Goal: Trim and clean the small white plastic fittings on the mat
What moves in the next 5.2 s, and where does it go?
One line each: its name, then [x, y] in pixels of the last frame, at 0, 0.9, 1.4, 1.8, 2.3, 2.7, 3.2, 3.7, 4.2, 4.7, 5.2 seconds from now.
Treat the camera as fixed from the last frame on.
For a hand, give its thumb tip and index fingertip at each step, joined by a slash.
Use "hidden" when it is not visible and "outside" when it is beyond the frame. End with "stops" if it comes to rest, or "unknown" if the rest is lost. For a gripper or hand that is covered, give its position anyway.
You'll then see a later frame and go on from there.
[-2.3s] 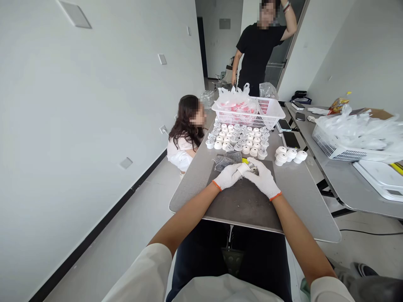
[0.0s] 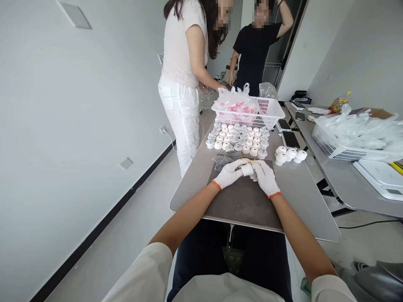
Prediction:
right hand: [253, 165]/[251, 165] [243, 172]/[251, 157] [254, 165]/[254, 156] [251, 166]/[249, 159] unknown

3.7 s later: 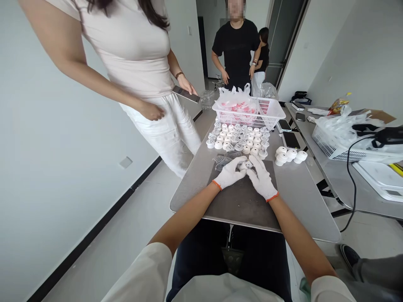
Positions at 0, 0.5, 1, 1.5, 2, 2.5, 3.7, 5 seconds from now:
right hand: [249, 170]/[249, 157] [249, 169]/[249, 159] [248, 170]/[245, 161] [252, 167]/[247, 164] [249, 169]/[246, 166] [251, 167]/[248, 167] [249, 168]/[251, 172] [248, 168]/[252, 158]

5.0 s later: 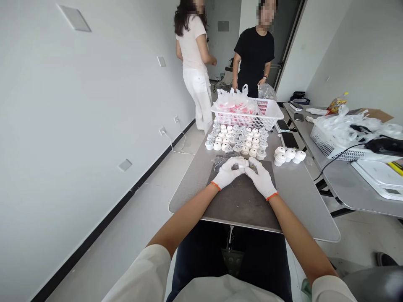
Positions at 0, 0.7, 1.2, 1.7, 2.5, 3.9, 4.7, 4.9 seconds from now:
right hand: [246, 168]/[250, 159] [247, 168]/[250, 158] [249, 167]/[249, 158] [246, 168]/[249, 159] [241, 175]/[244, 160] [244, 174]/[245, 159] [241, 175]/[246, 160] [241, 175]/[247, 160]

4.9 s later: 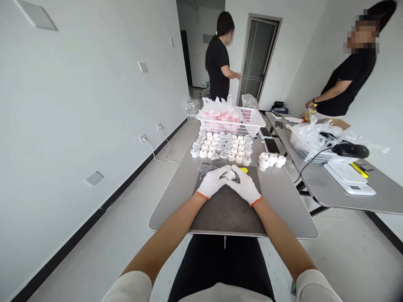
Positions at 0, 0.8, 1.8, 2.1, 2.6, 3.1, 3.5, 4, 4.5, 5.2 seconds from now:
left hand: [226, 176]/[230, 167] [227, 177]/[230, 167] [226, 176]/[233, 168] [228, 178]/[233, 171] [226, 177]/[234, 170] [227, 179]/[233, 169] [228, 177]/[235, 171] [226, 176]/[233, 170] [227, 177]/[233, 170] [233, 181]/[235, 177]
right hand: [228, 182]/[233, 166] [230, 179]/[235, 165] [235, 172]/[235, 169] [236, 175]/[236, 177] [238, 168]/[238, 178] [237, 170]/[239, 178] [235, 171]/[236, 179] [237, 170]/[236, 177] [235, 173]/[238, 181] [238, 176]/[236, 180]

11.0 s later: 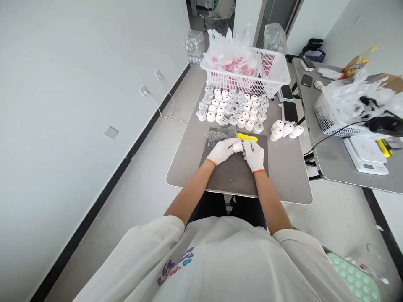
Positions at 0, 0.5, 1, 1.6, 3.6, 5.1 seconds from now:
small white plastic fitting: [237, 147] [237, 146] [237, 147] [238, 147] [235, 157] [241, 148]
left hand: [236, 146]/[240, 141] [237, 146]/[241, 140] [235, 146]/[239, 141] [236, 147]/[240, 141] [231, 159]/[242, 148] [235, 151]/[240, 146]
right hand: [246, 142]/[244, 148] [245, 141]/[243, 145] [245, 141]/[244, 148] [246, 141]/[245, 148] [241, 151]/[239, 154] [244, 143]/[243, 148]

